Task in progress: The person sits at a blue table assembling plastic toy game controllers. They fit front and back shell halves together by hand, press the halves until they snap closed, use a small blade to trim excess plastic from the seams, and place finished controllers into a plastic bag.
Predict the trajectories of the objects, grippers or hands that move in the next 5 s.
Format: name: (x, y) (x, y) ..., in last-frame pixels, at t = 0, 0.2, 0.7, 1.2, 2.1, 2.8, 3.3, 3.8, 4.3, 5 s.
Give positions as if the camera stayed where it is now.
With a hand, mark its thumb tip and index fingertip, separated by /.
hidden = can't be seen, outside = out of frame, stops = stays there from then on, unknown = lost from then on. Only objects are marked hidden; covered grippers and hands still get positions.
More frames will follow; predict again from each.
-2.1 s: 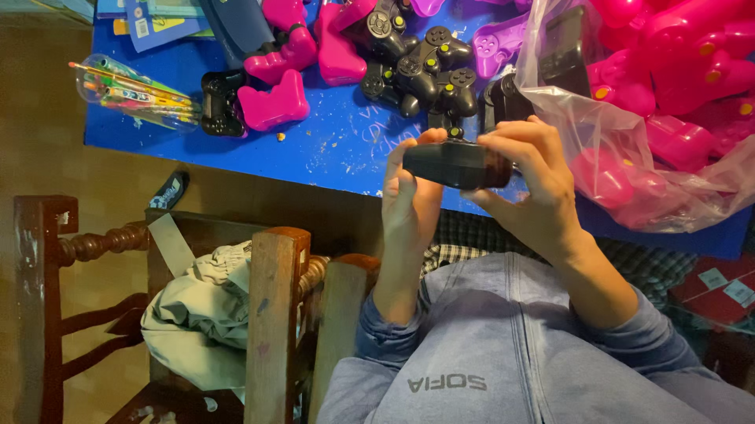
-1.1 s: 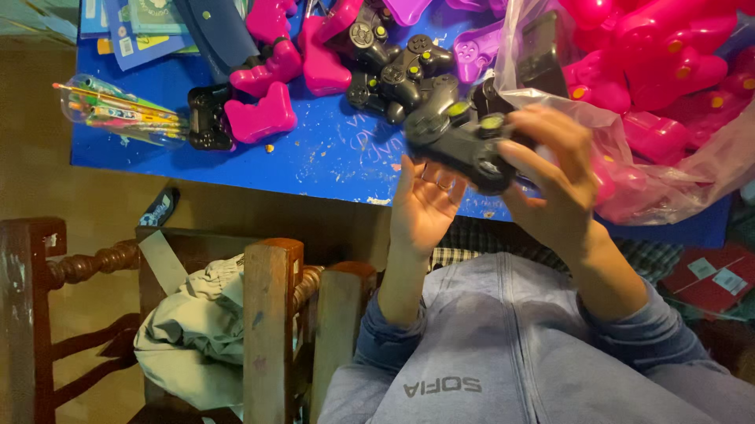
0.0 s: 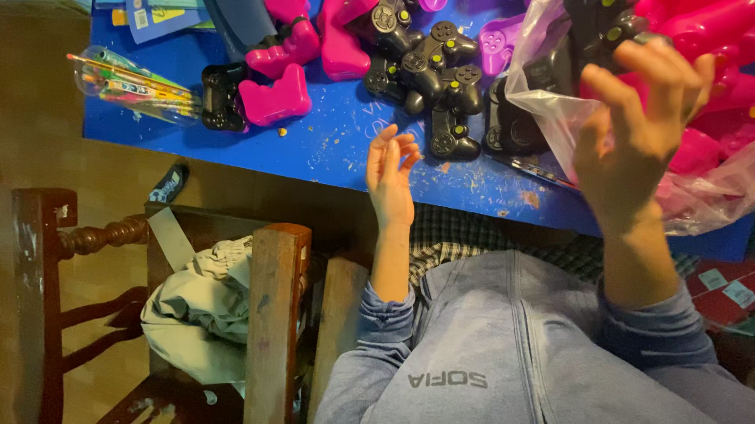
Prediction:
black controller front shell: (436, 52) (436, 52) (436, 52) (444, 44) (639, 29) (535, 81) (516, 92) (516, 93) (516, 98) (560, 76)
black controller front shell: (387, 80) (387, 80) (387, 80) (387, 80) (387, 80) (387, 80) (395, 75) (404, 70) (417, 62) (400, 110)
left hand: (392, 137)/(395, 122) (407, 133)/(403, 114) (434, 139)/(411, 115) (438, 143)/(434, 126) (465, 147)/(468, 134) (409, 95)/(407, 78) (436, 29)/outside (433, 31)/outside (443, 67)/(408, 35) (379, 131)/(379, 104)
right hand: (601, 114)/(587, 83) (501, 151)/(488, 139) (423, 113)/(440, 42) (429, 81)/(424, 50) (681, 56)/(707, 15) (556, 115)/(571, 70) (535, 122)/(536, 86) (534, 119)/(533, 83) (533, 123)/(538, 85) (542, 132)/(595, 76)

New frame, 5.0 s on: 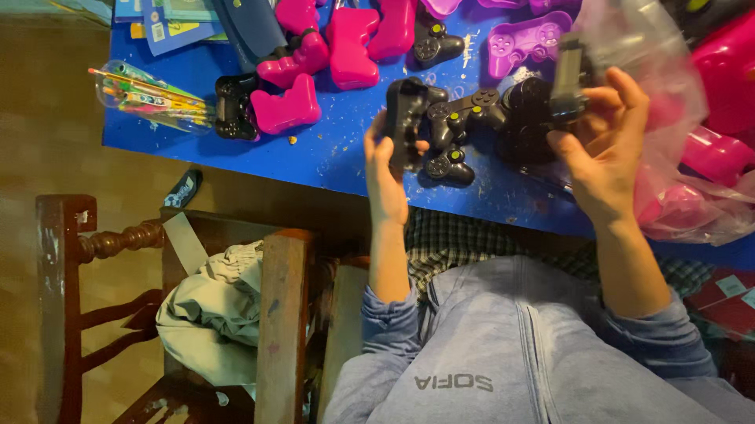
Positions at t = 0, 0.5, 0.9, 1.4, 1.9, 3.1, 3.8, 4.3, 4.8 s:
black controller front shell: (569, 82) (624, 57) (637, 61) (606, 86) (517, 138) (536, 154) (528, 158) (501, 155) (482, 160)
black controller back shell: hidden (563, 166) (489, 147) (481, 142) (478, 152) (473, 168) (482, 166) (464, 147) (455, 155)
black controller front shell: (407, 120) (392, 112) stops
black controller front shell: (524, 120) (524, 120) (504, 89) (492, 89) stops
left hand: (387, 138)/(387, 111) (537, 177)/(547, 121) (468, 157)/(477, 112) (452, 147)/(479, 124) (477, 165)/(466, 124) (463, 175)/(457, 120) (472, 171)/(462, 120) (486, 185)/(444, 120) (464, 171)/(474, 146)
right hand: (551, 138)/(604, 82) (618, 106)/(659, 76) (632, 106)/(670, 76) (599, 133)/(642, 78) (510, 200)/(533, 140) (524, 209)/(555, 141) (511, 213)/(545, 149) (503, 214)/(504, 170) (489, 224)/(489, 175)

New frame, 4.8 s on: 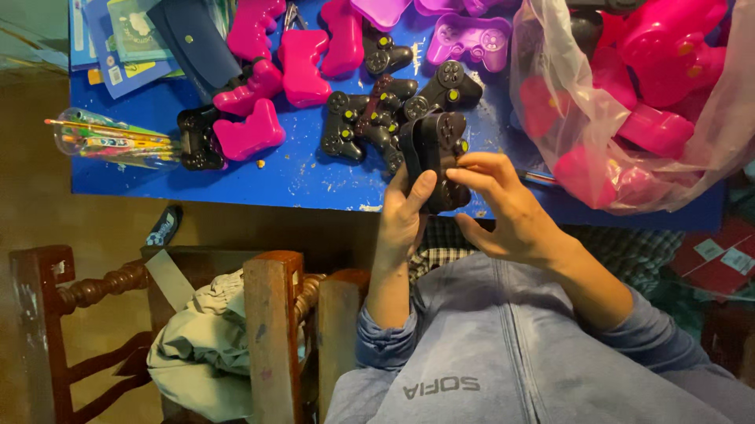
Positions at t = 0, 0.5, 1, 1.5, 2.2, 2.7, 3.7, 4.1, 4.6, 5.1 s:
black controller front shell: (445, 160) (474, 162) (516, 163) (514, 157) (513, 149) (511, 150) (477, 144) (471, 146) (469, 145) (476, 141)
black controller back shell: (420, 159) (444, 160) (428, 157) (429, 157) (438, 157) (410, 152) (448, 151) (448, 149) (443, 149) (452, 142)
left hand: (430, 174)/(438, 148) (435, 174)/(457, 152) (395, 164)/(437, 153) (394, 163)/(443, 155) (395, 160)/(446, 152) (435, 167)/(453, 141) (433, 171)/(440, 142) (439, 172)/(445, 142) (440, 171)/(429, 135) (458, 177)/(436, 132)
right hand: (462, 221)/(453, 175) (472, 211)/(503, 148) (536, 185)/(511, 129) (559, 140)/(504, 135) (553, 133)/(502, 128) (543, 130)/(496, 132) (477, 183)/(495, 112) (467, 185)/(491, 113) (468, 182)/(487, 116) (475, 188)/(493, 120)

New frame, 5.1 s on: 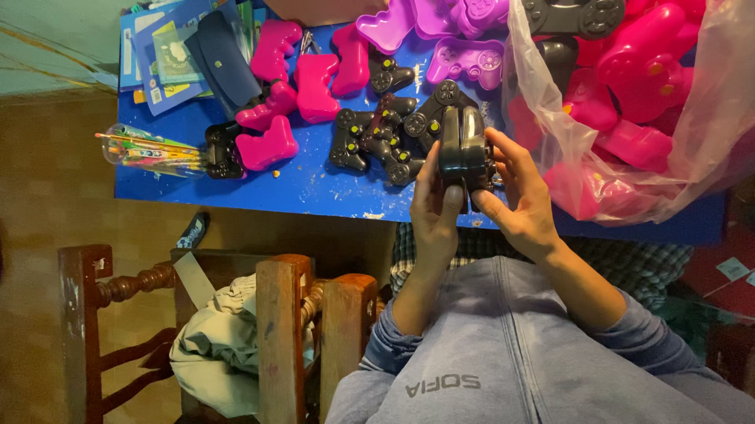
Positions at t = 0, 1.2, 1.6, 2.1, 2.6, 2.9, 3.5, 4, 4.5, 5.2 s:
black controller front shell: (474, 153) (481, 158) (486, 157) (478, 161) (479, 172) (479, 151) (466, 195) (464, 211) (472, 189) (450, 207)
black controller back shell: (452, 154) (461, 158) (466, 157) (458, 162) (459, 173) (461, 149) (466, 186) (463, 200) (473, 180) (447, 203)
left hand: (456, 187)/(438, 145) (467, 195)/(448, 152) (471, 201)/(453, 156) (452, 188)/(447, 145) (456, 193)/(444, 149) (468, 190)/(459, 153) (450, 219)/(448, 171) (451, 228)/(437, 187) (458, 203)/(445, 149) (447, 198)/(426, 164)
right hand: (474, 198)/(491, 133) (475, 205)/(496, 140) (478, 208)/(497, 143) (477, 198)/(493, 133) (489, 192)/(492, 139) (476, 194)/(497, 135) (479, 221)/(487, 166) (484, 237)/(486, 189) (483, 214)/(498, 167) (510, 205)/(504, 171)

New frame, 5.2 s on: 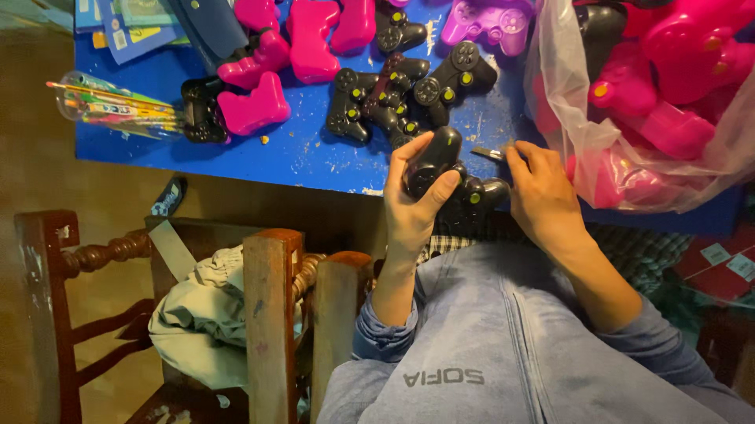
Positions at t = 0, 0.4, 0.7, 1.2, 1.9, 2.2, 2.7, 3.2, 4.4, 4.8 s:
black controller front shell: (455, 185) (454, 189) (454, 188) (453, 195) (455, 195) (456, 195) (456, 199) stops
black controller back shell: (453, 180) (452, 186) (452, 183) (449, 187) (450, 187) (451, 187) (451, 190) stops
small craft blade: (495, 154) (495, 165) (519, 144) (501, 153) (503, 161) (501, 167) (495, 171) (479, 171) stops
left hand: (454, 175)/(432, 137) (443, 171)/(436, 140) (451, 174)/(437, 143) (460, 186)/(439, 152) (463, 185)/(442, 152) (464, 187)/(441, 152) (465, 190)/(443, 154) (463, 193)/(443, 158) stops
right hand: (513, 185)/(510, 148) (512, 178)/(504, 160) (521, 158)/(513, 128) (502, 169)/(485, 144) (494, 168)/(487, 148) (488, 168)/(497, 147) (492, 166)/(493, 163) (488, 172)/(492, 172) stops

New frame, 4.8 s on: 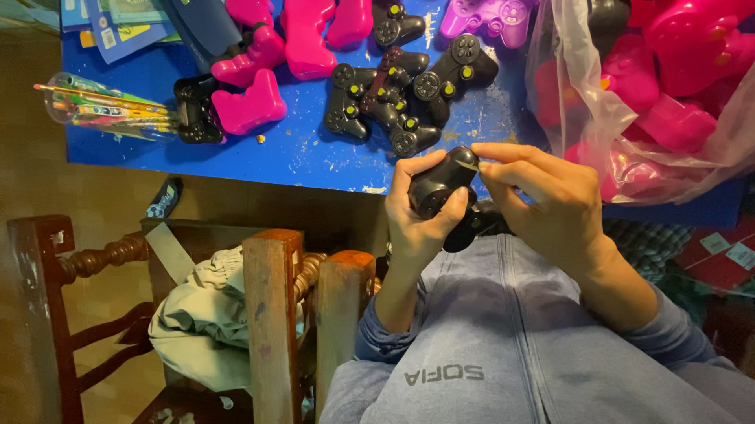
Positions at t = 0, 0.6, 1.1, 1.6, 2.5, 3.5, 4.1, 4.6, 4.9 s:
small craft blade: (477, 168) (477, 171) (477, 169) (473, 173) (474, 169) (466, 180) (469, 174) stops
right hand: (487, 169)/(493, 170) (489, 171)/(494, 172) (488, 169)/(492, 168) (487, 175)/(491, 175) (487, 172)/(490, 170) (482, 184)/(488, 185) (484, 174)/(487, 175) stops

